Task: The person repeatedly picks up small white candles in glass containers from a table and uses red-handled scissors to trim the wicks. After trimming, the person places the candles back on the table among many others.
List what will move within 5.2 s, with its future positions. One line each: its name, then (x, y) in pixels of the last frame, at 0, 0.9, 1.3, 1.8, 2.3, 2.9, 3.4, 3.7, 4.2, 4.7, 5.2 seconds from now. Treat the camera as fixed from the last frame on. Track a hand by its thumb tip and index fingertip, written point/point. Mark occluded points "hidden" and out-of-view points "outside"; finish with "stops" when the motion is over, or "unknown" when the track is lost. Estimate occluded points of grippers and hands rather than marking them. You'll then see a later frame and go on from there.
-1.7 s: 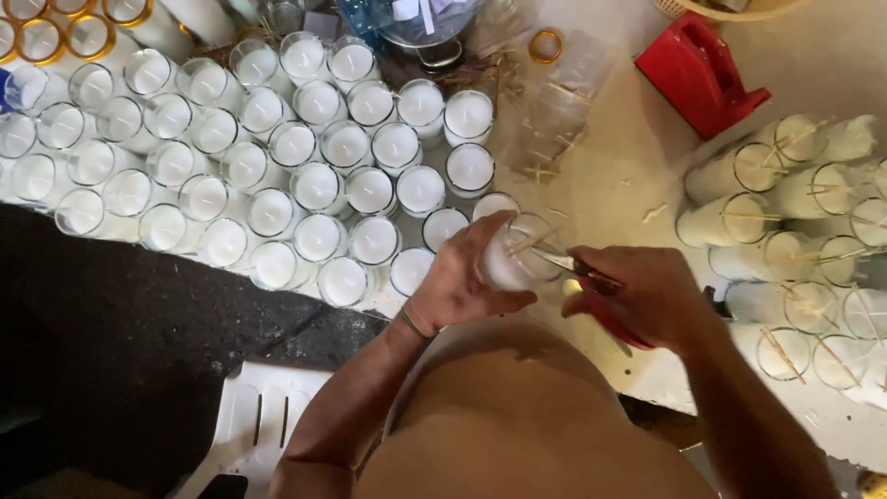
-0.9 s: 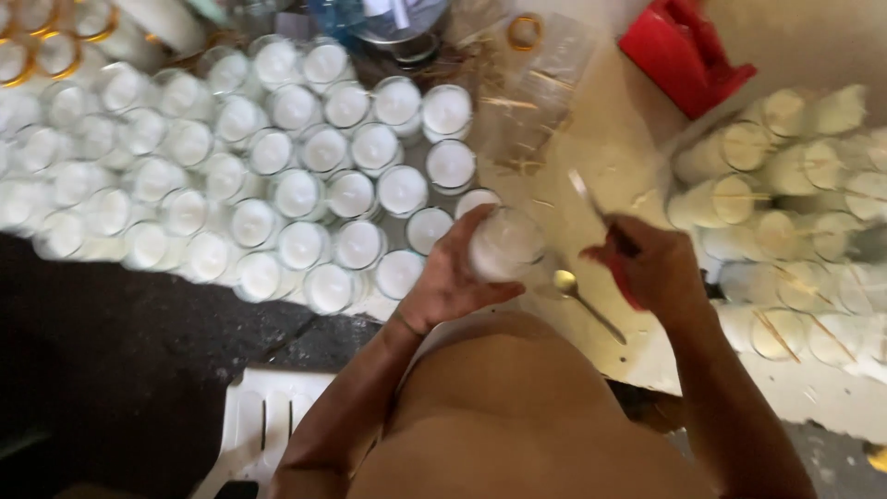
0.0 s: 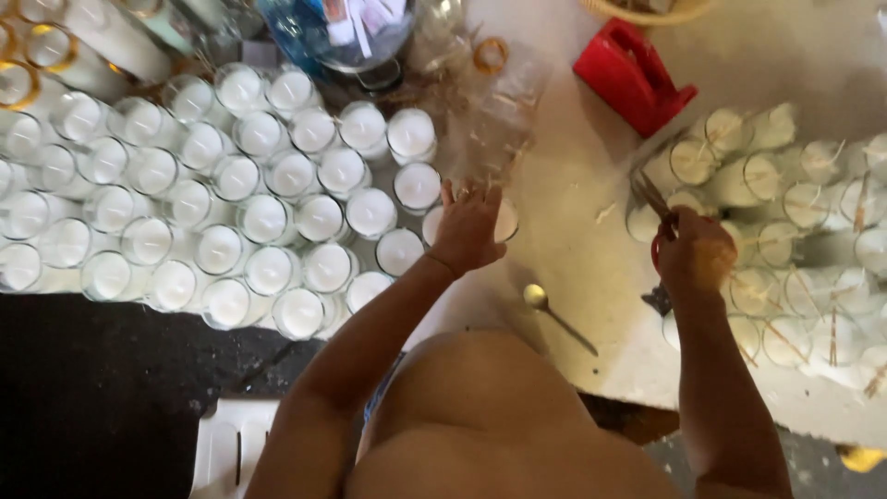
red-handled scissors: (663, 219) (601, 273) (557, 284) (552, 279) (576, 240) (666, 171) (564, 239) (589, 267) (551, 281) (571, 257) (705, 242)
white candle in glass: (496, 219) (460, 146) stops
white candle in glass: (657, 219) (498, 240) (477, 259) (481, 254) (474, 257) (450, 286) hidden hidden hidden hidden hidden
white candle in glass: (679, 164) (679, 164) (679, 164) (679, 164) (679, 164) (650, 183) (531, 245) (480, 251) (471, 258) (470, 251) (541, 228)
left hand: (498, 247)/(495, 191) (517, 279)/(487, 204) (507, 297)/(478, 219) (507, 286)/(475, 216) (493, 293)/(465, 215) (443, 306)/(454, 261) (532, 301)/(501, 211) (494, 299)/(464, 214) (500, 301)/(459, 219) (490, 297)/(457, 218) (540, 268)/(532, 194)
right hand: (667, 232)/(671, 220) (594, 281)/(589, 252) (545, 309)/(541, 265) (536, 303)/(533, 257) (555, 254)/(566, 224) (672, 179)/(673, 171) (569, 242)/(560, 224) (568, 286)/(592, 278) (529, 308)/(531, 270) (556, 272)/(560, 243) (710, 253)/(712, 248)

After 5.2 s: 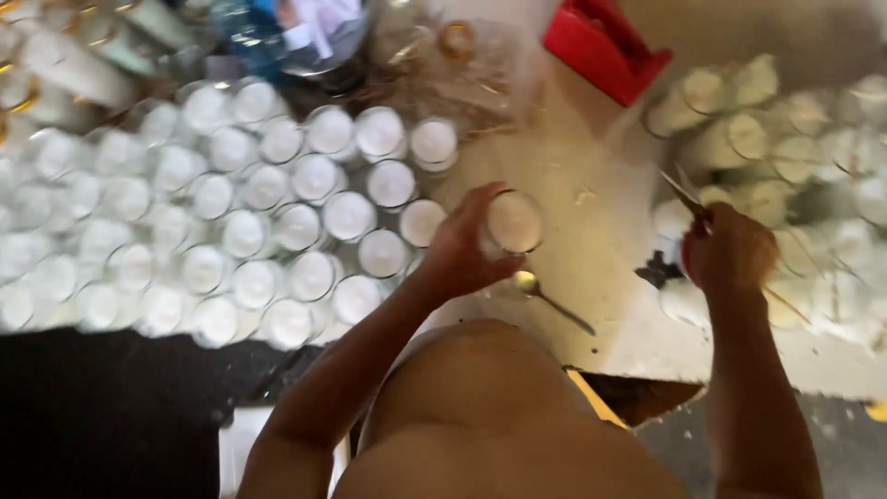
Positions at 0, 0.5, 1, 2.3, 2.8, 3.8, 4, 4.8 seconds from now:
red-handled scissors: (696, 215) (677, 213) (555, 240) (536, 256) (689, 95) (571, 220) (552, 245) (510, 265)
white candle in glass: (510, 223) (468, 194) (450, 178) stops
white candle in glass: (682, 218) (667, 223) (540, 236) (446, 253) (508, 250) (471, 225) stops
white candle in glass: (686, 101) (686, 101) (686, 101) (686, 101) (670, 108) (534, 226) (487, 245) (430, 253)
left hand: (520, 261)/(503, 187) (462, 214)/(463, 172) (551, 285)/(530, 194) (472, 290)/(432, 216) (526, 289)/(498, 214) (553, 285)/(528, 180) (513, 286)/(482, 204) (464, 285)/(421, 216)
right hand: (702, 226)/(704, 220) (686, 217)/(682, 213) (558, 243)/(545, 229) (525, 275)/(518, 237) (688, 103)/(691, 90) (570, 227)/(561, 205) (513, 277)/(533, 226) (496, 280)/(490, 248)

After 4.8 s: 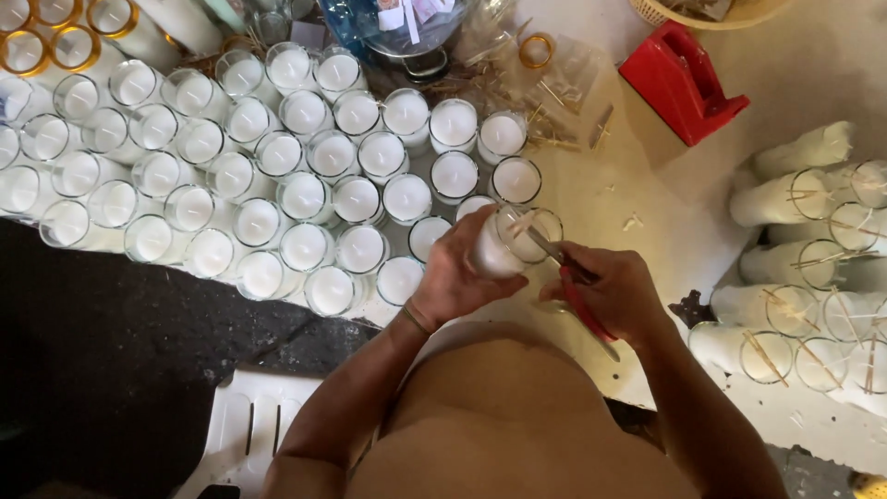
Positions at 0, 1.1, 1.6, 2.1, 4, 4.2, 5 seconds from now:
red-handled scissors: (568, 270) hidden hidden (673, 211) (729, 168) (744, 186) (804, 259)
white candle in glass: (510, 241) (416, 297) (435, 313) (442, 304) stops
white candle in glass: (784, 198) (769, 193) (716, 203) (654, 214) (394, 311) (366, 334) (362, 313)
white candle in glass: (793, 263) (793, 263) (793, 263) (793, 263) hidden hidden (775, 253)
left hand: (528, 280)/(499, 206) (435, 341)/(398, 267) (445, 334)/(435, 282) (462, 334)/(469, 266) (429, 342)/(377, 277) (405, 358)/(349, 313) (397, 314)/(337, 311)
right hand: (552, 282)/(551, 251) (765, 218)/(793, 181) unknown

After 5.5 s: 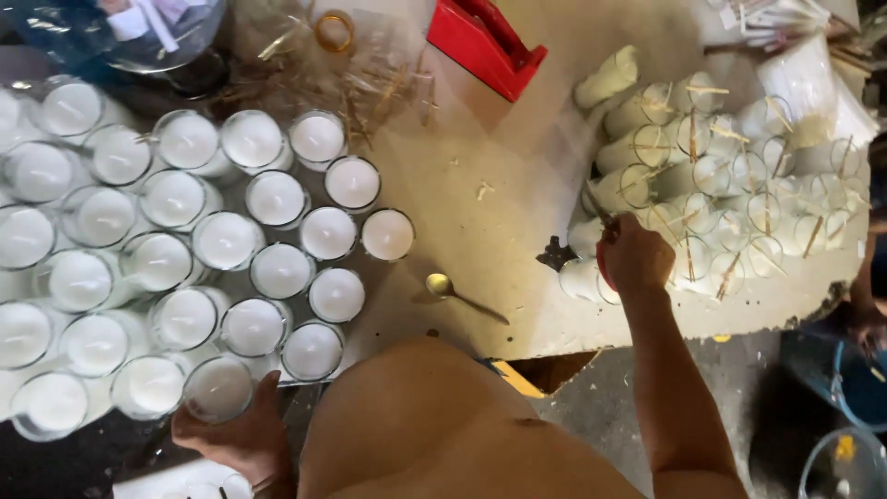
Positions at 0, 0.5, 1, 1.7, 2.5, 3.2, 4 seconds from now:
red-handled scissors: (607, 230) (549, 202) (458, 264) (445, 289) (444, 256) (635, 258) (607, 284)
white candle in glass: (596, 236) (523, 218) (306, 309) (321, 312) (331, 289) (469, 232) (398, 143)
left hand: (274, 375)/(190, 407) (289, 352)/(227, 332) (357, 339)/(288, 263) (368, 344)/(301, 264) (373, 324)/(309, 245) (477, 266)/(457, 188) (370, 169)/(373, 161)
right hand: (608, 234)/(615, 230) (547, 217)/(551, 189) (448, 302)/(444, 275) (441, 327)/(438, 283) (436, 271)/(439, 268) (618, 270)/(636, 250) (609, 294)/(606, 288)

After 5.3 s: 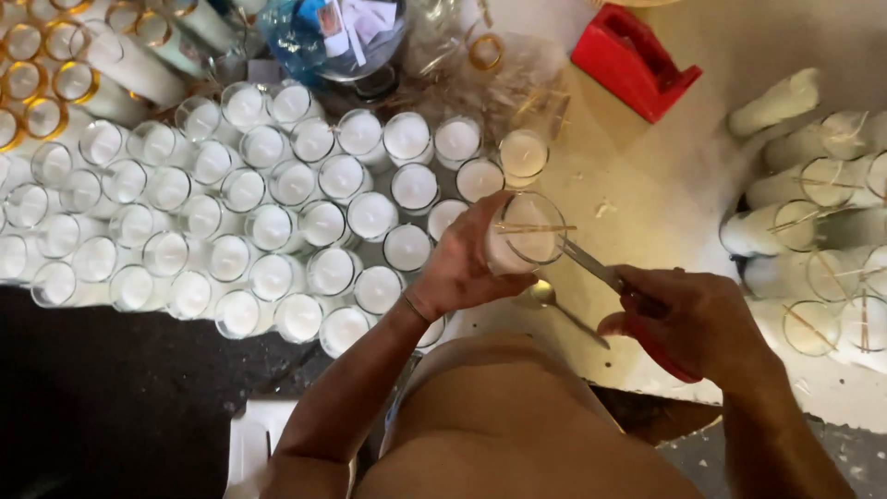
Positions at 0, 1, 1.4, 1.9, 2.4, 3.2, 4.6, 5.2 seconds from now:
red-handled scissors: (624, 291) (615, 266) (699, 267) (792, 337) (766, 315) (640, 288) (781, 243) (772, 230)
white candle in glass: (523, 233) (544, 238) (583, 248) (567, 226) (532, 190) stops
white candle in glass: (796, 326) (796, 326) (796, 326) (796, 326) (736, 315) (561, 230) (545, 259) (499, 274)
white candle in glass: (773, 227) (773, 227) (773, 227) (773, 227) (773, 227) (773, 227) (756, 231) (746, 230)
left hand: (539, 283)/(518, 191) (552, 285)/(531, 200) (570, 291)/(561, 214) (562, 254)/(564, 207) (544, 216)/(524, 179) (547, 288)/(528, 202) (524, 317)/(511, 239) (502, 309)/(491, 266)
right hand: (607, 326)/(613, 277) (598, 286)/(603, 256) (688, 277)/(702, 249) (787, 342)/(794, 336) (760, 323)/(771, 308) (606, 313)/(624, 264) (780, 255)/(782, 222) (778, 229)/(774, 222)

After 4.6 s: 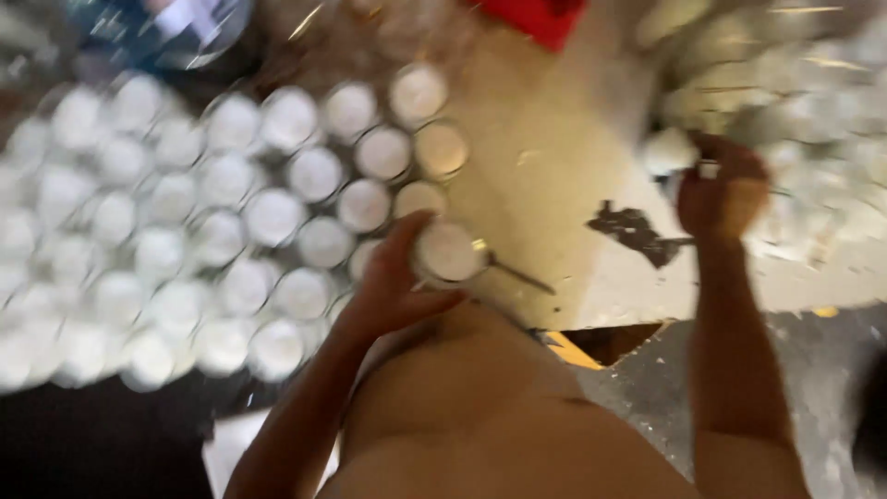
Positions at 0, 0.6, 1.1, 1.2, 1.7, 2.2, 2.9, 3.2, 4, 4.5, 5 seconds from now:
red-handled scissors: (697, 159) (688, 146) (632, 170) (602, 191) (546, 253) (520, 265) (551, 228) (584, 204) (721, 190) (619, 190) (570, 256)
white candle in glass: (449, 252) (416, 268) (422, 262) (428, 260) (428, 260) (428, 260) (428, 260) (428, 260) (428, 260) (428, 260) hidden
white candle in glass: (674, 151) (665, 150) (612, 179) (585, 188) (427, 221) (429, 241) (448, 218) (460, 214) (484, 210) hidden hidden
white candle in glass: hidden hidden hidden hidden hidden (716, 190) (716, 190) (716, 190) (703, 192) (585, 205) (461, 216)
left hand: (460, 296)/(430, 216) (441, 287)/(418, 247) (458, 296)/(426, 238) (487, 284)/(454, 210) (446, 275)/(395, 194) (453, 291)/(406, 209) (465, 269)/(420, 185) (486, 261)/(441, 170) (476, 238)/(488, 194) (547, 264)/(537, 173) (477, 263)/(439, 179)
right hand: (698, 171)/(696, 138) (694, 143)/(689, 137) (636, 174)/(625, 157) (606, 188)/(593, 175) (526, 276)/(525, 234) (496, 297)/(494, 255) (520, 248)/(529, 211) (563, 220)/(584, 183) (729, 196)/(730, 184) (613, 204)/(621, 182) (554, 297)/(561, 253)

